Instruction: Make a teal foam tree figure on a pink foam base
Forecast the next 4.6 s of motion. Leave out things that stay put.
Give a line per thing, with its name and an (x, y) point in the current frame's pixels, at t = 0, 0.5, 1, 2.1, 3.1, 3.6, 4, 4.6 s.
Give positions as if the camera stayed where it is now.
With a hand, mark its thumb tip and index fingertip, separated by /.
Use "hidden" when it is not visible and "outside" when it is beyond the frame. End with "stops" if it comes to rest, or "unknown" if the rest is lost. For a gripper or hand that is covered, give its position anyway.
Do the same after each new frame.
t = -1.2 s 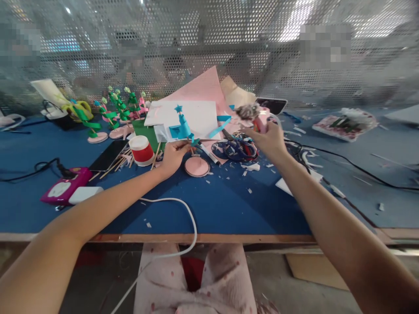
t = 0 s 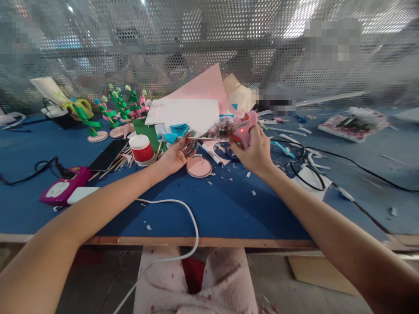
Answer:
teal foam spiral tree on a stick: (172, 136) (172, 136) (170, 135) (176, 135) (177, 133) (175, 134) (164, 132) (173, 133)
pink hot glue gun: (240, 128) (239, 128) (238, 129) (231, 140) (231, 143) (228, 143) (241, 129) (227, 149)
left hand: (185, 137)/(186, 137) (184, 137)/(186, 137) (183, 136)/(184, 136) (194, 142)/(190, 147) (192, 147)/(191, 149) (189, 145)/(188, 148) (182, 138)/(181, 142) (190, 141)/(187, 143)
right hand: (230, 140)/(236, 130) (231, 140)/(236, 130) (232, 142)/(235, 130) (223, 145)/(224, 143) (222, 148)/(214, 151) (218, 149)/(215, 148) (235, 141)/(244, 138) (227, 160)/(232, 155)

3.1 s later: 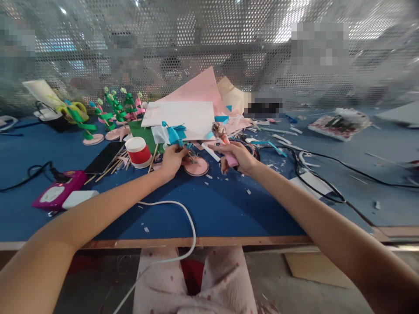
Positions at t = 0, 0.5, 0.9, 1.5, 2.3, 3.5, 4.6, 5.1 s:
teal foam spiral tree on a stick: (174, 135) (171, 136) (161, 134) (170, 135) (166, 134) (168, 134) (168, 128) (176, 133)
pink hot glue gun: (225, 144) (222, 144) (235, 130) (222, 150) (209, 136) (215, 132) (239, 125) (244, 119)
left hand: (188, 149)/(187, 151) (185, 147)/(185, 149) (178, 140)/(178, 144) (186, 143)/(184, 144) (182, 143)/(179, 150) (181, 145)/(181, 149) (184, 141)/(183, 144) (188, 145)/(187, 150)
right hand: (217, 149)/(210, 152) (214, 150)/(211, 149) (230, 142)/(238, 138) (223, 160)/(228, 156) (195, 158)/(203, 153) (209, 150)/(218, 144) (232, 138)/(242, 123) (223, 137)/(237, 139)

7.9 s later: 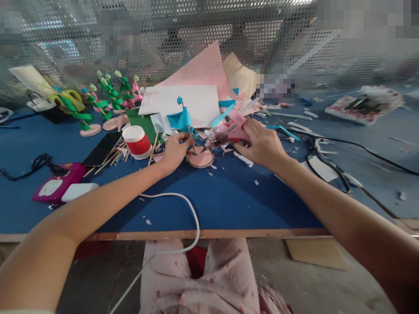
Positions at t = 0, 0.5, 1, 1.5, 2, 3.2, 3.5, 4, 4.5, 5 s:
teal foam spiral tree on a stick: (185, 118) (182, 116) (182, 117) (183, 117) (184, 118) (186, 119) (185, 120) (189, 120) (197, 122) (201, 124)
pink hot glue gun: (232, 129) (230, 131) (232, 129) (233, 128) (232, 130) (231, 131) (238, 123) (261, 111) (261, 117) (259, 122)
left hand: (194, 137)/(194, 142) (192, 135)/(192, 141) (192, 136)/(192, 141) (192, 135)/(192, 141) (195, 136)/(195, 141) (193, 139)/(193, 144) (194, 137)/(193, 144) (201, 139)/(200, 137) (205, 142)/(203, 142) (207, 143)/(205, 143)
right hand: (234, 142)/(234, 131) (235, 142)/(233, 134) (239, 141)/(234, 134) (230, 142)/(235, 132) (238, 141)/(234, 134) (241, 139)/(234, 133) (242, 135)/(241, 126) (254, 126)/(264, 117) (255, 126)/(267, 128) (252, 128)/(265, 125)

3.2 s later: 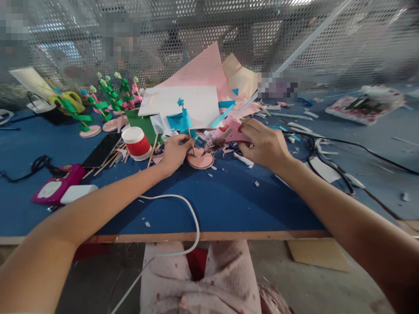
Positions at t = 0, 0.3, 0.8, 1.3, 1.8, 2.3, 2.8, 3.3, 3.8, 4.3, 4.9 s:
teal foam spiral tree on a stick: (185, 120) (185, 121) (189, 120) (197, 123) (201, 125) (204, 127) (203, 129) (205, 125) (207, 129) (208, 129) (213, 128)
pink hot glue gun: (231, 132) (237, 123) (261, 111) (261, 117) (259, 122) (262, 126) (265, 131) stops
left hand: (193, 140)/(193, 145) (193, 138)/(193, 145) (201, 140)/(199, 138) (205, 143)/(202, 143) (207, 144)/(204, 144) (206, 146)/(206, 144) (207, 144)/(204, 150) (205, 145)/(204, 149) (201, 147)/(198, 137) (205, 171)/(191, 135) (204, 172)/(193, 140)
right hand: (241, 140)/(234, 133) (242, 136)/(241, 126) (254, 127)/(264, 117) (255, 127)/(267, 129) (252, 129)/(265, 125) (246, 133)/(274, 119) (217, 140)/(227, 141) (200, 138)/(209, 138) (202, 141)/(204, 143) (201, 143)/(201, 142) (202, 147)/(206, 145)

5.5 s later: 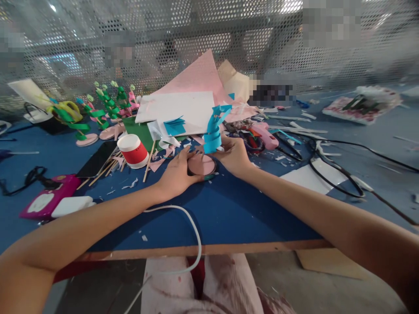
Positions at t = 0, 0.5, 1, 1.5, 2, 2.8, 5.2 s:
teal foam spiral tree on a stick: (213, 132) (213, 133) (214, 132) (210, 134) (210, 134) (212, 132) (204, 133)

